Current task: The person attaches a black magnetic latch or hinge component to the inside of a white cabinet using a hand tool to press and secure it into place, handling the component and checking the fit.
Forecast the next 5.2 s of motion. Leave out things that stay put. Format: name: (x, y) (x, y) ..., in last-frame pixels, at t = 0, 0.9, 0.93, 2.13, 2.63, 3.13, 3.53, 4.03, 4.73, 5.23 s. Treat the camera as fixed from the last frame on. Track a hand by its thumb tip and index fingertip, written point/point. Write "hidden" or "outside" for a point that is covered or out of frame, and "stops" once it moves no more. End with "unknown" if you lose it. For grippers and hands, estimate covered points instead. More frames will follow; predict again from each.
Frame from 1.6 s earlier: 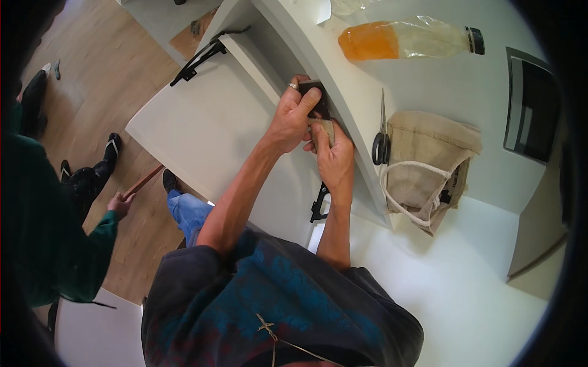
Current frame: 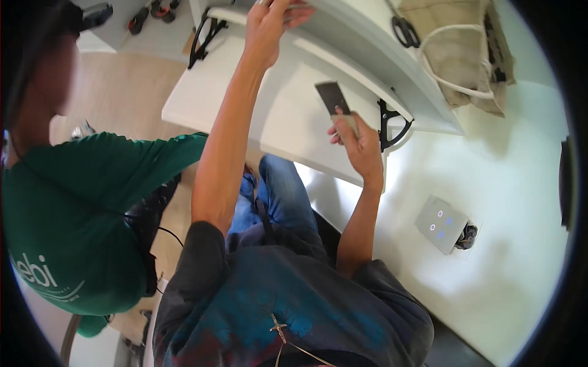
flat steel scraper blade with beige taped handle: (339, 110) (337, 194) (335, 196) (342, 205) (338, 195) (339, 192) (335, 181) (360, 115) (358, 99) (352, 115)
left hand: outside (345, 50)/(347, 55) (343, 23)/(345, 28) outside outside outside outside outside (275, 0)/(278, 1) outside/(284, 2)
right hand: (340, 121)/(335, 116) (338, 203)/(328, 188) (336, 205)/(327, 190) (339, 210)/(335, 203) (336, 202)/(329, 198) (335, 197)/(329, 193) (333, 186)/(327, 179) (356, 125)/(349, 117) (359, 107)/(349, 103) (352, 124)/(344, 116)

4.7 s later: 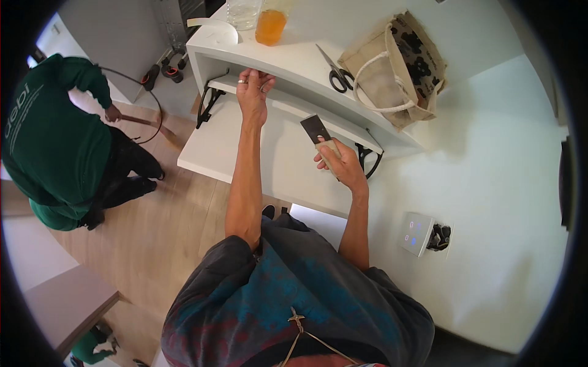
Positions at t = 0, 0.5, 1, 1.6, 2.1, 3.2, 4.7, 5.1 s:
flat steel scraper blade with beige taped handle: (322, 140) (321, 155) (282, 96) (283, 89) (282, 87) (277, 84) (313, 116) (331, 127)
left hand: (252, 69)/(255, 69) (253, 68)/(259, 69) (260, 85)/(275, 77) (266, 76)/(274, 78) (266, 74)/(274, 76) (261, 71)/(269, 73) (272, 81)/(274, 77) (302, 88)/(301, 81)
right hand: (323, 147)/(317, 145) (320, 162)/(315, 157) (285, 105)/(284, 106) (284, 97)/(282, 95) (285, 94)/(283, 94) (280, 91)/(279, 93) (314, 121)/(311, 120) (331, 134)/(327, 131)

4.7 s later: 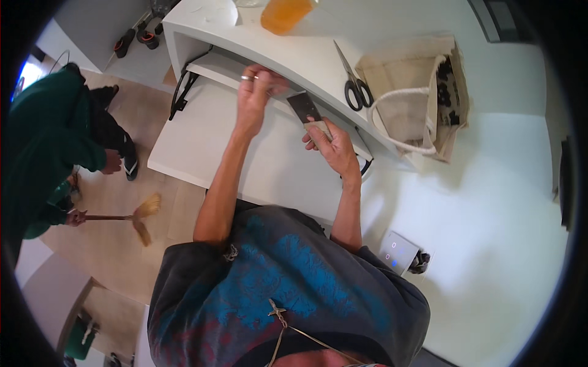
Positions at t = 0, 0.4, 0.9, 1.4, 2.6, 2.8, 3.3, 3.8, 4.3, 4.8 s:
flat steel scraper blade with beige taped handle: (311, 119) (327, 133) (331, 136) (335, 141) (326, 144) (322, 143) (310, 139) (313, 143) (307, 139) (291, 131)
left hand: (269, 74)/(272, 68) (304, 88)/(302, 77) (307, 85)/(304, 77) (312, 96)/(315, 88) (325, 96)/(324, 87) (308, 101)/(307, 94) (262, 129)/(265, 130) (290, 158)/(287, 150) (247, 173)/(248, 164) (249, 162)/(245, 153)
right hand: (311, 127)/(306, 122) (326, 142)/(321, 136) (330, 145)/(326, 137) (335, 149)/(329, 142) (327, 151)/(320, 142) (324, 148)/(317, 143) (312, 146)/(305, 139) (314, 149)/(308, 141) (308, 144)/(301, 139) (292, 136)/(285, 131)

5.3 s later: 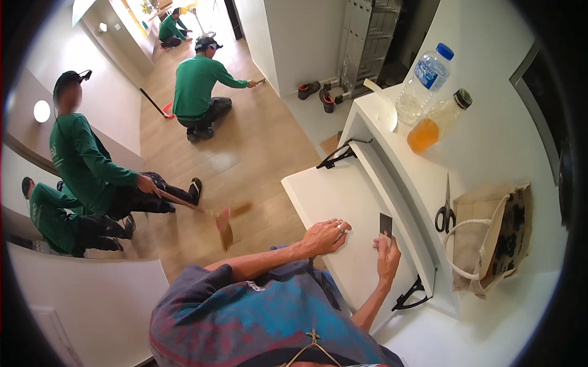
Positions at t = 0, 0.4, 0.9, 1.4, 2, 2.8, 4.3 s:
flat steel scraper blade with beige taped handle: (386, 236) (392, 250) (407, 284) (411, 292) (425, 259) (426, 253) (427, 250)
left hand: (344, 235)/(346, 230) (352, 239)/(355, 233) (422, 233)/(425, 226) (426, 226)/(432, 224) (422, 239)/(428, 231) (427, 242)/(428, 246) (427, 239)/(429, 242)
right hand: (384, 238)/(382, 234) (390, 254)/(388, 248) (405, 285)/(405, 280) (411, 292)/(410, 289) (420, 262)/(422, 260) (421, 255)/(428, 249) (423, 254)/(424, 253)

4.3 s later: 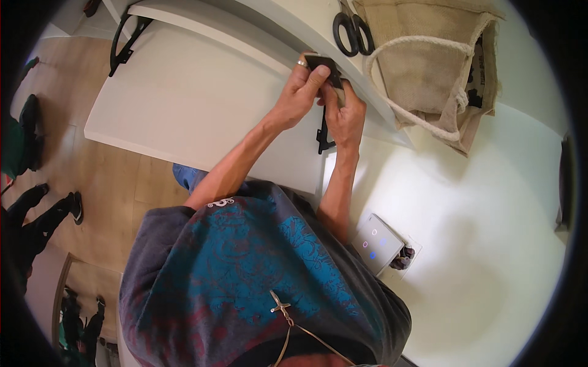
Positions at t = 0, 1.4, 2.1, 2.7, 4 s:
flat steel scraper blade with beige taped handle: (330, 79) (329, 78) (307, 87) (313, 87) (328, 73)
left hand: (324, 65)/(327, 67) (321, 65)/(323, 65) (286, 65)/(296, 67) outside (319, 60)/(324, 60)
right hand: (325, 85)/(325, 82) (323, 84)/(323, 76) (299, 91)/(299, 88) (306, 93)/(305, 95) (322, 79)/(322, 74)

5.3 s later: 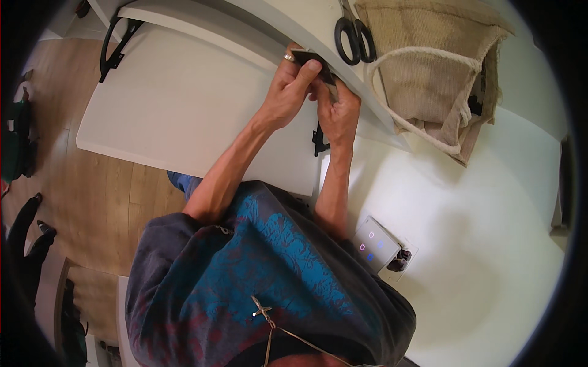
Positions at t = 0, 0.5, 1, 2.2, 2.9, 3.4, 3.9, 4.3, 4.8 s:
flat steel scraper blade with beige taped handle: (322, 74) (322, 74) (322, 75) (319, 72) (318, 69) (315, 69) (314, 67) (312, 65) (311, 62)
left hand: (314, 58)/(317, 53) (313, 62)/(317, 54) (315, 58)/(317, 53) (311, 56)/(316, 50) (308, 52)/(311, 53) (305, 52)/(308, 51) (303, 49)/(306, 50) (302, 53)/(307, 47) (300, 46)/(302, 48)
right hand: (316, 80)/(316, 71) (315, 80)/(315, 73) (319, 79)/(318, 74) (312, 78)/(313, 68) (308, 77)/(311, 68) (310, 73)/(309, 70) (305, 74)/(307, 62) stops

